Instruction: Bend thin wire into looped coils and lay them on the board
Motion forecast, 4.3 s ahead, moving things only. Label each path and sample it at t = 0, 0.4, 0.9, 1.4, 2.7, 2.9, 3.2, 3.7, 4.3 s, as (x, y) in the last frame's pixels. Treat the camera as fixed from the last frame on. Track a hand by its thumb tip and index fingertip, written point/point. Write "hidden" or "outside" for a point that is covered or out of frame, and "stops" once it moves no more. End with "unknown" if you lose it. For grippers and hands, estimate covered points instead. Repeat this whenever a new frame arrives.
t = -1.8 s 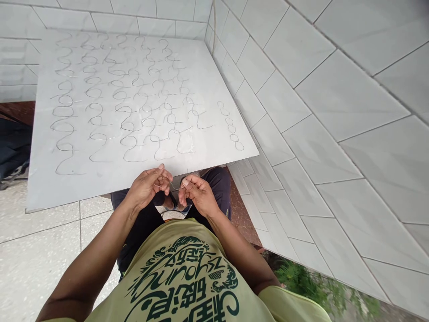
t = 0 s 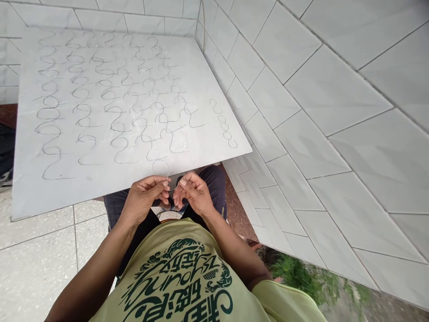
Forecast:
thin looped wire: (164, 172) (162, 173) (163, 166) (178, 158) (196, 135) stops
left hand: (169, 183)/(170, 181) (167, 183)/(168, 181) (168, 184)/(169, 177) (169, 181)/(169, 177) (152, 199)/(151, 198) (151, 200)/(150, 199) (153, 202)/(152, 200) (153, 209)/(155, 208) (155, 212)/(158, 211)
right hand: (183, 182)/(182, 185) (182, 184)/(179, 187) (182, 181)/(179, 184) (196, 165)/(193, 169) (204, 137)/(204, 142) (219, 138)/(218, 142) (232, 130)/(231, 132) (224, 127)/(222, 127) (222, 124)/(219, 125)

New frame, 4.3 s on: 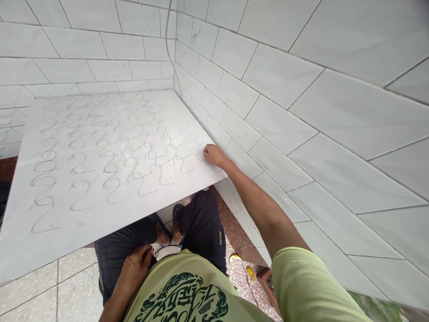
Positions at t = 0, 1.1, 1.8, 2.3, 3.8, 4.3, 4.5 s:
thin looped wire: (204, 151) (156, 205) (156, 209) (159, 207) (147, 202) (149, 206) (149, 206)
left hand: (152, 251)/(156, 249) (155, 204)/(158, 202) (156, 215)/(160, 214) (159, 214)/(161, 206) (150, 208)/(148, 207) (147, 214)/(147, 213) (146, 214)/(146, 213)
right hand: (207, 154)/(204, 155) (166, 200)/(168, 201) (169, 208)/(159, 204) (167, 209)/(167, 217) (160, 204)/(161, 212) (169, 197)/(163, 206) (165, 201)/(161, 209)

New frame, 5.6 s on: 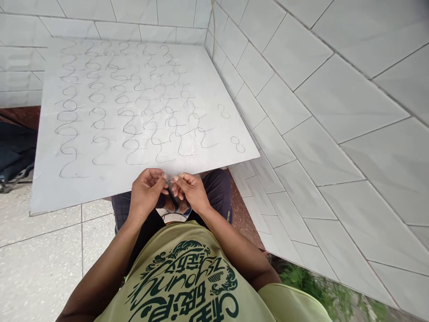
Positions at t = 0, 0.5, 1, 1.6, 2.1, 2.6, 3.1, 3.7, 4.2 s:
left hand: (168, 175)/(164, 173) (160, 164)/(162, 168) (153, 165)/(154, 166) (163, 175)/(162, 175) (164, 177)/(163, 178) (155, 169)/(160, 169) (153, 169)/(158, 173) (156, 160)/(159, 165) (162, 158)/(164, 164)
right hand: (174, 177)/(172, 185) (173, 180)/(171, 188) (173, 179)/(171, 187) (169, 182)/(170, 181) (174, 180)/(179, 181) (173, 180)/(178, 182) (175, 179)/(179, 180) (173, 182)/(176, 189) (171, 186)/(173, 195)

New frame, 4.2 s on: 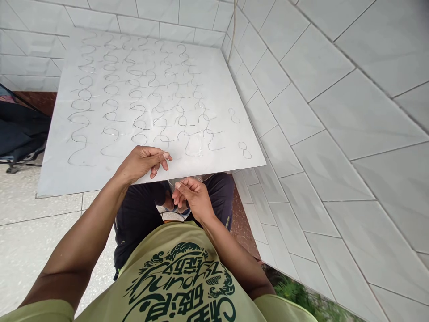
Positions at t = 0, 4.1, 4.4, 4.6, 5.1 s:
thin looped wire: (234, 115) (241, 105) (243, 107) (222, 134) (194, 170)
right hand: (176, 183)/(177, 193) (240, 113)/(237, 114) (240, 113)/(237, 114) (217, 141)/(216, 143) (199, 166)/(197, 175)

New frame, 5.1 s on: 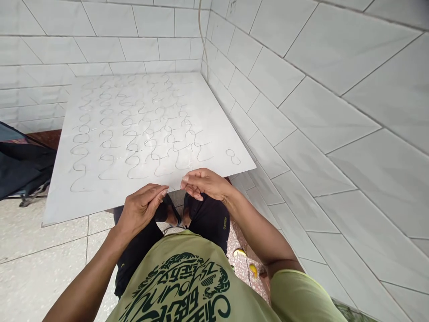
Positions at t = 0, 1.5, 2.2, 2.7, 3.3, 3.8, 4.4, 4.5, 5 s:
thin looped wire: (176, 185) (161, 179) (164, 188) (161, 192) (162, 194) (162, 196) (162, 193) stops
left hand: (164, 197)/(171, 189) (162, 192)/(166, 189) (158, 192)/(163, 191) (154, 195)/(158, 191) (154, 188)/(163, 182) (159, 189)/(159, 189) (151, 180)/(161, 190) (151, 180)/(159, 193) (152, 182)/(155, 198)
right hand: (183, 181)/(184, 188) (171, 180)/(170, 190) (172, 184)/(171, 193) (166, 194)/(163, 203) (173, 193)/(169, 201) (173, 195)/(169, 203) (178, 191)/(173, 198) stops

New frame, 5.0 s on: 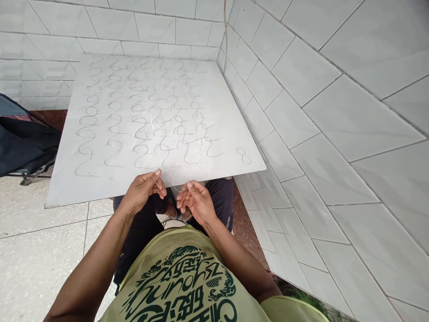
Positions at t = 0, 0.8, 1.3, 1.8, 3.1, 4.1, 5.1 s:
thin looped wire: (172, 184) (175, 186) (175, 186) (175, 182) (181, 171) (179, 178) (182, 188)
left hand: (161, 172)/(162, 189) (173, 176)/(172, 178) (172, 178)/(169, 164) (170, 176)/(170, 175) (176, 161)/(176, 161) (175, 186)/(175, 182) (176, 193)/(176, 191)
right hand: (189, 183)/(184, 191) (184, 187)/(178, 193) (186, 185)/(182, 187) (185, 185)/(183, 187) (184, 180)/(187, 180) (186, 178)/(183, 191) (193, 172)/(187, 171)

